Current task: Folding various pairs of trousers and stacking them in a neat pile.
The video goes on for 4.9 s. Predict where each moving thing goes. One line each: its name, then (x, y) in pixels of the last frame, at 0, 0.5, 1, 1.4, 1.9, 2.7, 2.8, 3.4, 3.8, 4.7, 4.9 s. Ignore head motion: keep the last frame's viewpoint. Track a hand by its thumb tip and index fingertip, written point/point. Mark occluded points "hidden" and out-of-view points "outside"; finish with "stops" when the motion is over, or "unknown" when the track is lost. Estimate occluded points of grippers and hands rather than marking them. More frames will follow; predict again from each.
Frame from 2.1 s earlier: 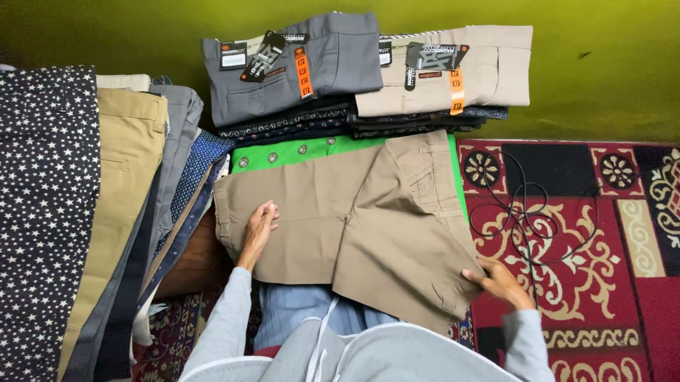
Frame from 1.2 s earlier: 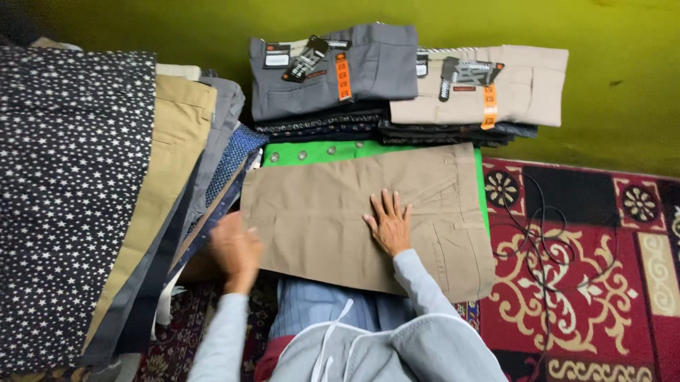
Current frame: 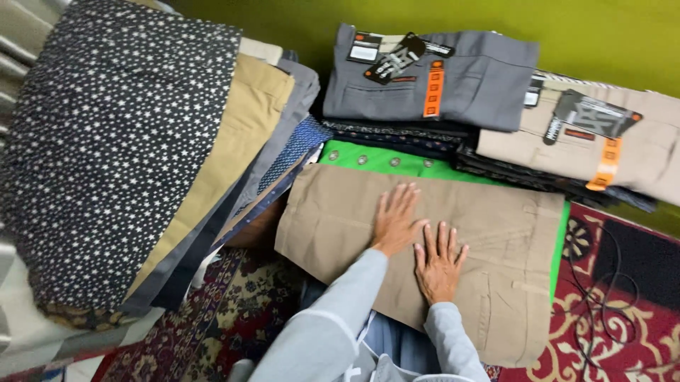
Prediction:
tan khaki shorts: (420, 249) (422, 252) (422, 252) (423, 252) (422, 250) (451, 262) (458, 262) (463, 261) (462, 256) (451, 256) (452, 260)
left hand: (427, 222)/(417, 190) (407, 228)/(405, 202) (365, 212)/(349, 185) (324, 241)/(310, 214) (288, 234)/(283, 233) (365, 265)/(359, 245) (395, 310)/(396, 268) (396, 252)/(393, 223) (406, 208)/(395, 180) (364, 225)/(354, 216) (367, 227)/(358, 220)
right hand: (415, 247)/(426, 227) (415, 247)/(427, 226) (416, 246)/(427, 226) (415, 244)/(426, 225) (415, 244)/(426, 225) (401, 246)/(387, 224) (423, 246)/(409, 227) (436, 272)/(435, 251) (429, 265)/(439, 256) (446, 226)/(449, 213) (437, 240)/(440, 226)

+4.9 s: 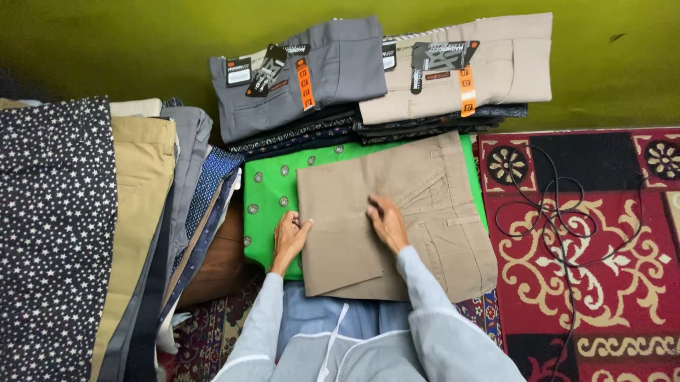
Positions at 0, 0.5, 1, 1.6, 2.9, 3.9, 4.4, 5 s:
tan khaki shorts: (393, 221) (396, 217) (408, 217) (432, 212) (421, 200) (373, 201) stops
left hand: (310, 223)/(302, 221) (319, 233)/(301, 218) (333, 217)/(322, 211) (433, 236)/(426, 205) (394, 232)/(402, 210) (316, 211)/(301, 197) (305, 227)/(299, 224) (304, 225)/(291, 219)
right hand: (370, 209)/(370, 195) (374, 234)/(376, 216) (323, 251)/(340, 222) (466, 218)/(477, 210) (484, 205)/(480, 203) (441, 199)/(453, 205) (444, 213)/(453, 218) (447, 210)/(457, 217)

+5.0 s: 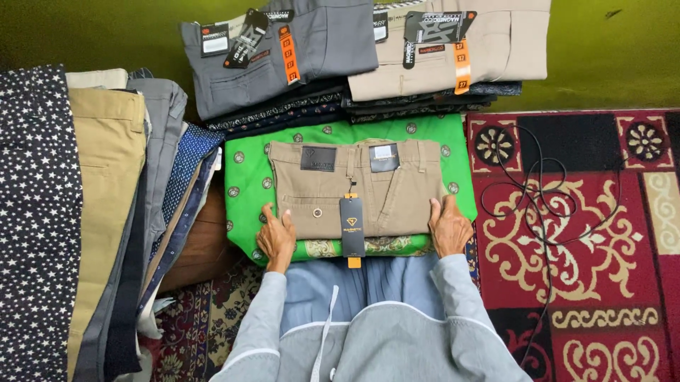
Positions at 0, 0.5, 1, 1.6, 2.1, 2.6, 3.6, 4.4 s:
left hand: (287, 213)/(273, 207) (324, 200)/(312, 178) (324, 200)/(312, 178) (303, 194)/(274, 182) (272, 171)/(273, 173) (285, 199)/(277, 201) (368, 192)/(360, 166) (380, 200)/(360, 164)
right hand: (435, 198)/(444, 206) (350, 249)/(358, 243) (371, 187)/(381, 174) (359, 193)/(370, 170) (360, 193)/(371, 171) (359, 193)/(370, 171) (396, 180)/(403, 160) (426, 205)/(434, 204)

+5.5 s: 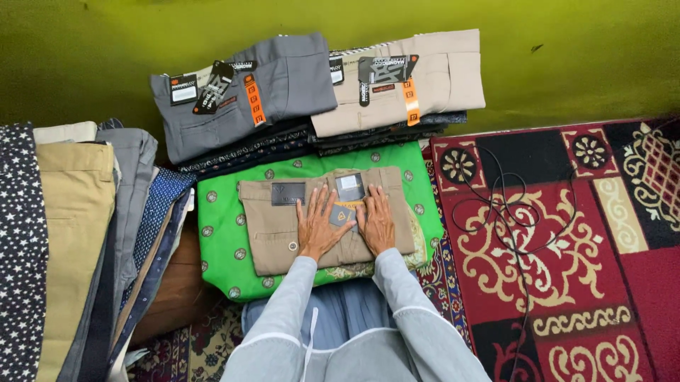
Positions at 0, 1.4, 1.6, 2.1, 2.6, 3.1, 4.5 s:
left hand: (355, 223)/(335, 191) (273, 260)/(256, 253) (273, 260)/(260, 259) (265, 260)/(256, 250) (327, 223)/(326, 205) (340, 227)/(336, 204) (348, 234)/(331, 201)
right hand: (357, 207)/(364, 200) (345, 213)/(352, 194) (347, 213)/(354, 194) (344, 213)/(351, 194) (344, 215)/(351, 195) (379, 201)/(383, 181) (374, 221)/(388, 203)

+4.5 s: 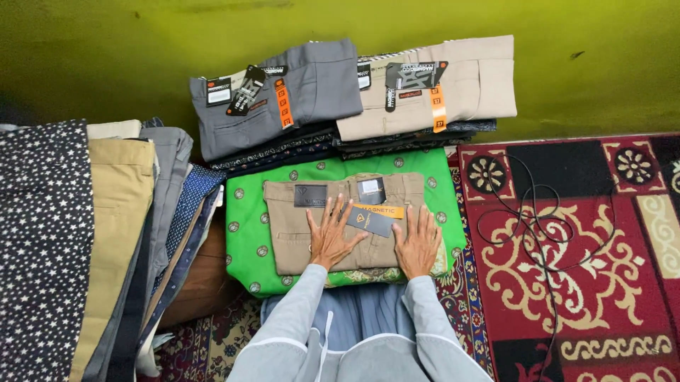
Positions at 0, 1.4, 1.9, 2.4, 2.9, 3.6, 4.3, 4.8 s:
tan khaki shorts: (346, 223) (369, 228) (442, 67) (420, 83) (421, 97) (431, 93) stops
left hand: (367, 234)/(352, 201) (292, 245)/(291, 245) (359, 98)/(358, 97) (380, 100)/(376, 86) (373, 93)/(352, 76) (405, 107)/(397, 91) (411, 109)/(396, 90) (407, 144)/(411, 107)
right hand: (393, 224)/(409, 206) (444, 237)/(440, 234) (544, 76)/(551, 77) (479, 85)/(493, 66) (431, 93)/(448, 74) (417, 135)/(406, 113) (472, 135)/(463, 92) (427, 128)/(414, 100)

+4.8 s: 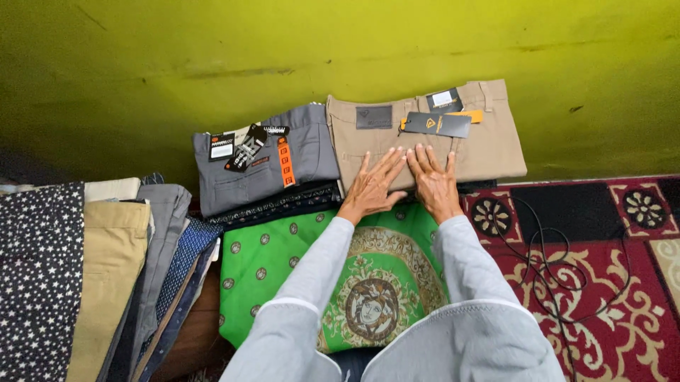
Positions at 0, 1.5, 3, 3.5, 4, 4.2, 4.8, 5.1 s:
tan khaki shorts: (425, 140) (418, 127) stops
black star-print shorts: (38, 281) (38, 281) (38, 281) outside outside outside (191, 282) (338, 294)
left hand: (403, 196)/(406, 159) (301, 184)/(303, 155) (95, 316)/(24, 320) (85, 329)/(24, 331) (91, 367)/(110, 347) outside outside/(108, 376) (248, 308)/(233, 292)
right hand: (424, 178)/(409, 150) (323, 172)/(304, 155) (230, 229)/(203, 207) (76, 247)/(96, 210) (14, 244)/(24, 226) (42, 248)/(30, 234) (320, 238)/(312, 219) (456, 307)/(462, 305)

